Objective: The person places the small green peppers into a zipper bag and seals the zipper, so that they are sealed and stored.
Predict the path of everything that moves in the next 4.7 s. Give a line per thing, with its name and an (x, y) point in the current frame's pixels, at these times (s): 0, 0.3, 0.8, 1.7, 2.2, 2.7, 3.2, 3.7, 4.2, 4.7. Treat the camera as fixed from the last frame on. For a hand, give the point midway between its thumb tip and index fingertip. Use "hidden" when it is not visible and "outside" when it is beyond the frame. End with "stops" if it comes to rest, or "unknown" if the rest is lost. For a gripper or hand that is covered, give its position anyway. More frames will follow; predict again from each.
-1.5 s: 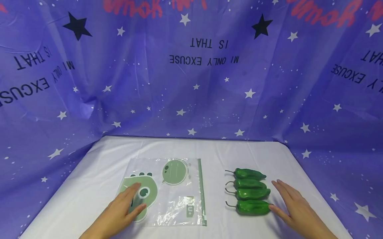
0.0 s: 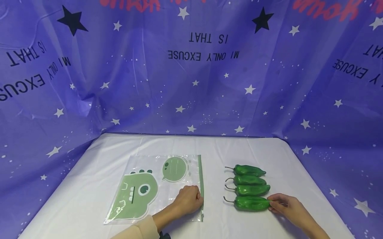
clear zipper bag with green dinosaur print: (159, 187) (159, 187) (159, 187) (160, 184) (162, 183) (163, 181) (163, 180) (164, 178) (165, 177) (168, 176)
small green pepper: (251, 203) (250, 203) (246, 193) (219, 168) (217, 162) (216, 160) (218, 160) (214, 159) (213, 158) (208, 157)
left hand: (198, 201) (195, 200) (194, 196) (193, 194) (196, 192) (196, 194) (194, 189) (196, 190) (196, 185) (201, 182)
right hand: (268, 203) (268, 204) (266, 195) (234, 166) (230, 159) (229, 156) (229, 156) (225, 155) (224, 154) (219, 153)

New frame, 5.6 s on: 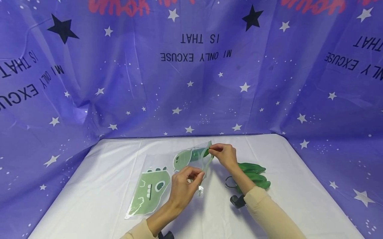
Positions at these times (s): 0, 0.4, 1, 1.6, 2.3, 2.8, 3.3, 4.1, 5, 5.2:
clear zipper bag with green dinosaur print: (168, 178) (165, 178) (160, 175) (162, 171) (163, 173) (162, 173) (165, 176) (166, 178) stops
small green pepper: (196, 155) (191, 158) (179, 157) stops
small green pepper: (257, 185) (257, 185) (257, 185) (257, 185) (244, 186) (241, 187) (232, 160) (214, 163) (204, 159) (202, 159)
left hand: (202, 175) (198, 171) (187, 169) (188, 166) (189, 171) (192, 172) (200, 179) (204, 182) stops
right hand: (208, 150) (206, 151) (236, 151) (269, 181) (267, 183) (266, 182) (253, 159) (231, 161) (217, 158) (214, 157)

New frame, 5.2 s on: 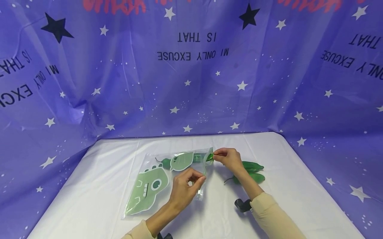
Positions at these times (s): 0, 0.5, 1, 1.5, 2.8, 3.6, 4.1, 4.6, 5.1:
small green pepper: (200, 158) (195, 161) (192, 163) stops
small green pepper: (253, 179) (253, 179) (253, 179) (253, 179) (245, 179) (245, 179) (245, 179) (244, 178) (242, 168)
left hand: (203, 179) (202, 179) (197, 175) (196, 175) (195, 179) (193, 191) (192, 192) (186, 191) (190, 184)
right hand: (213, 156) (208, 157) (218, 156) (260, 164) (261, 180) (261, 178) (261, 178) (260, 177) (258, 170)

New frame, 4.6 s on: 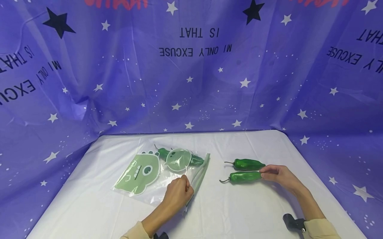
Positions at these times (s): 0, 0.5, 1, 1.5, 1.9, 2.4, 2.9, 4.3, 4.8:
small green pepper: (245, 177) (243, 166) (228, 160) (215, 161) (210, 160) (205, 158) (201, 155) (197, 158) (196, 158)
left hand: (187, 188) (191, 181) (193, 175) (194, 172) (194, 171) (194, 169) (195, 167) (193, 167) (190, 167)
right hand: (262, 175) (259, 168) (244, 162) (229, 165) (223, 165) (217, 159) (214, 156) (208, 159) (239, 157)

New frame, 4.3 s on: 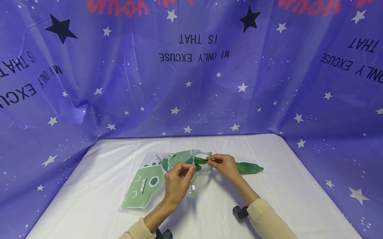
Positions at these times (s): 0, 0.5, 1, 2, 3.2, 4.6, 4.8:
small green pepper: (248, 169) (248, 169) (248, 169) (246, 168) (231, 164) (212, 162) (210, 162)
right hand: (206, 162) (238, 160) (261, 166) (260, 169) (246, 166) (225, 163) (223, 163)

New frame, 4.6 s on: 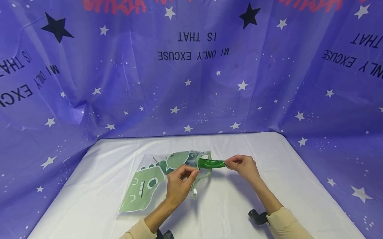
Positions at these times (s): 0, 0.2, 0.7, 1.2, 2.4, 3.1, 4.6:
clear zipper bag with green dinosaur print: (163, 178) (164, 178) (163, 178) (162, 178) (163, 178) (161, 179) (170, 183)
small green pepper: (211, 163) (209, 163) (204, 162) (200, 164) (194, 163) (193, 167) (193, 167)
left hand: (196, 173) (197, 173) (196, 172) (196, 173) (195, 171) (194, 171) (198, 220)
right hand: (225, 163) (223, 162) (217, 160) (212, 161) (202, 165) (206, 165) (206, 176)

